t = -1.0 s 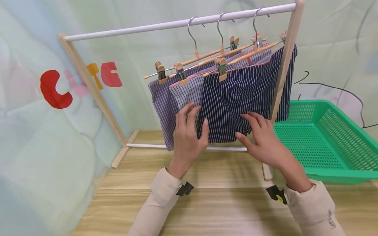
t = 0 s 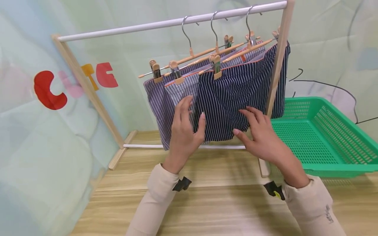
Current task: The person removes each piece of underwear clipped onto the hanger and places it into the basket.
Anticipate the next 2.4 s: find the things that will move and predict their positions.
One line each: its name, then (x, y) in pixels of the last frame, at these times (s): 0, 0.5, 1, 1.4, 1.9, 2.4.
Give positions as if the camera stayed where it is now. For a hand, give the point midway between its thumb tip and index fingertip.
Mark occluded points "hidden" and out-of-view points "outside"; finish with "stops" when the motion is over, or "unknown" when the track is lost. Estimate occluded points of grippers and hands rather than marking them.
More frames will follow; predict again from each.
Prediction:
left hand: (191, 106) (191, 96) (195, 84) (197, 75) (205, 69) (213, 61)

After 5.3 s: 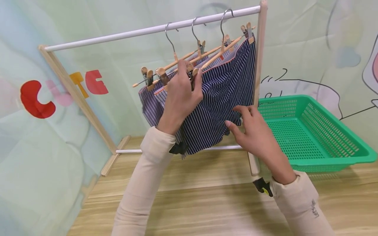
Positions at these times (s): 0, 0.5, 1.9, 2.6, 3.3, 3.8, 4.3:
navy striped underwear: (215, 101) (214, 109) (213, 127) (211, 132) (207, 134) (205, 138) (202, 141)
wooden clip hanger: (223, 51) (222, 61) (218, 85) (215, 94) (212, 99) (210, 102) (209, 106)
left hand: (191, 70) (189, 80) (182, 103) (179, 110) (175, 113) (173, 114) (169, 115)
right hand: (223, 117) (228, 112) (245, 103) (248, 103) stops

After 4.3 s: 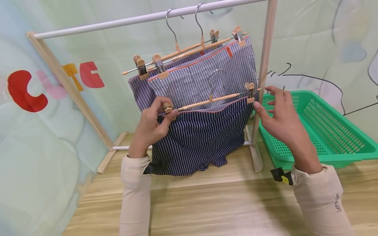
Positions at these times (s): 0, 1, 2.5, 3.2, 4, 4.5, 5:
navy striped underwear: (203, 138) (204, 138) (213, 141) (216, 141) stops
wooden clip hanger: (211, 100) (217, 106) (223, 109) (225, 108) stops
left hand: (168, 110) (173, 111) (181, 111) (183, 107) stops
right hand: (253, 96) (253, 97) (259, 99) (258, 99) (261, 96) stops

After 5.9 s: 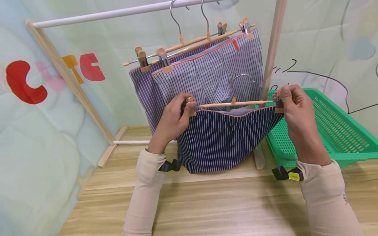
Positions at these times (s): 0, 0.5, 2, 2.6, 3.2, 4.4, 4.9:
navy striped underwear: (224, 138) (224, 138) (225, 139) (226, 140) (212, 151) stops

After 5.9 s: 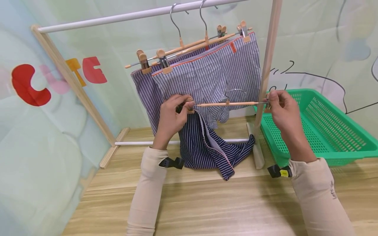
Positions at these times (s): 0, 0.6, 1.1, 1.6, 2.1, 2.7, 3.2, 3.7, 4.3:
navy striped underwear: (210, 148) (210, 149) (210, 150) (210, 150) (210, 151) (212, 156) stops
wooden clip hanger: (227, 104) (228, 104) (228, 105) (228, 104) (228, 104) (229, 103) (229, 104) (227, 104) (222, 96)
left hand: (186, 101) (186, 101) (186, 102) (187, 102) (187, 102) (187, 102) (187, 102) (185, 101) (178, 98)

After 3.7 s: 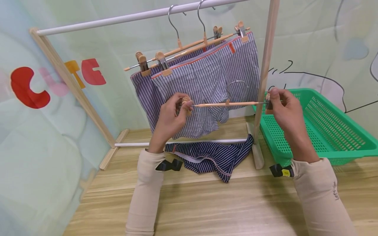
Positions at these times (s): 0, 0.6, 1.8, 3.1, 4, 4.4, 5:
wooden clip hanger: (227, 104) (222, 97) (210, 81) (209, 69) (219, 47) (222, 43) (226, 37)
left hand: (185, 103) (178, 99) (167, 93) (169, 83) (176, 63) (180, 58) (184, 51)
right hand: (262, 93) (265, 89) (265, 88) (246, 93) (240, 97) stops

